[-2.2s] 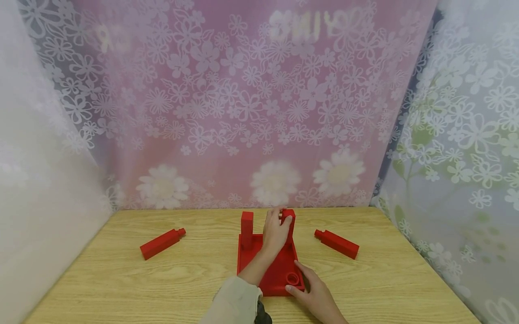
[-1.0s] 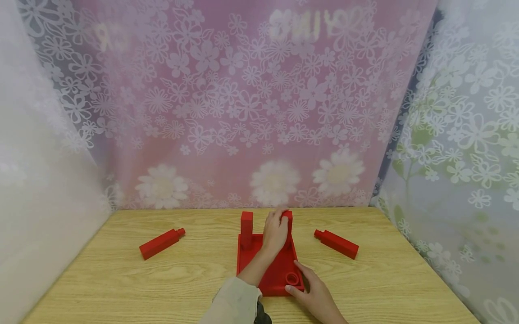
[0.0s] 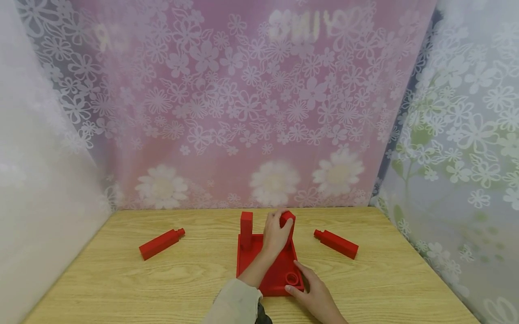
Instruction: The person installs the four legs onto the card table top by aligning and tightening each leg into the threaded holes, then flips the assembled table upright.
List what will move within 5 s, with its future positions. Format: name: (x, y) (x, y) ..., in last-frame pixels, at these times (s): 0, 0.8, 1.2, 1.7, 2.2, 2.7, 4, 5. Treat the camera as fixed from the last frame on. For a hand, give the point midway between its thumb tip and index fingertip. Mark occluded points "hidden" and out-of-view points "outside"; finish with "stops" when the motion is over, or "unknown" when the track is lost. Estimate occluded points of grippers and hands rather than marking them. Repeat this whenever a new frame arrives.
left hand: (295, 212) (296, 213) (296, 214) (295, 213) (296, 210) (297, 214) (284, 202) (171, 224)

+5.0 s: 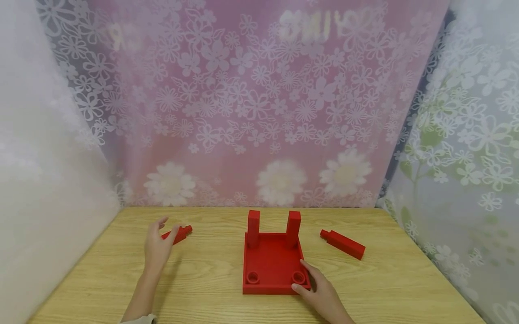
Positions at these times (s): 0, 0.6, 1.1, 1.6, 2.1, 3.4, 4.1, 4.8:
red square table leg: (174, 237) (170, 237) (170, 237) (171, 238) (180, 240) (214, 237) (224, 240) (236, 247)
left hand: (180, 221) (169, 237) (172, 239) (172, 242) (182, 242) (216, 237) (226, 234) (236, 233)

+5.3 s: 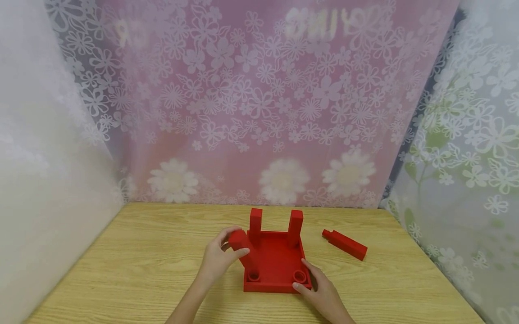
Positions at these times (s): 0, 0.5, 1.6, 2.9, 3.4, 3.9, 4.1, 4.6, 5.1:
red square table leg: (244, 253) (247, 257) (252, 260) stops
left hand: (251, 238) (256, 240) (262, 243) stops

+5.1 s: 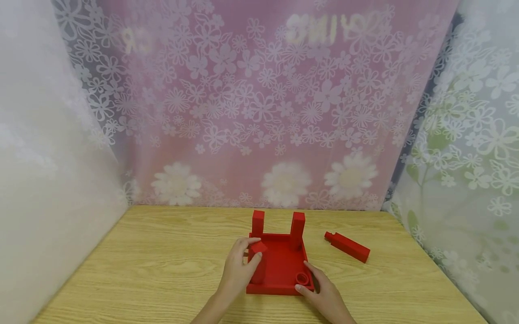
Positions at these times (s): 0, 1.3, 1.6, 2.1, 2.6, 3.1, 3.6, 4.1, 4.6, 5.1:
left hand: (266, 246) (265, 247) (267, 245) (266, 248) (266, 247) (267, 249) (266, 249) (263, 248) (258, 262) (259, 265)

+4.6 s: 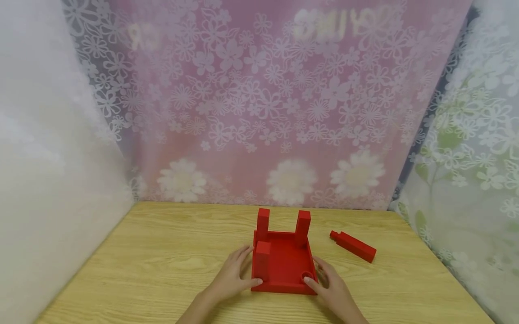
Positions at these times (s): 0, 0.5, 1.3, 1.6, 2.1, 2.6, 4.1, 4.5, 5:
red square table leg: (354, 246) (354, 246) (353, 245) (353, 245) (352, 242) (346, 244) (331, 270) (330, 269) (321, 265)
right hand: (313, 264) (345, 245) (362, 245) (362, 244) (361, 242) (356, 244) (339, 267) (338, 266) (328, 257)

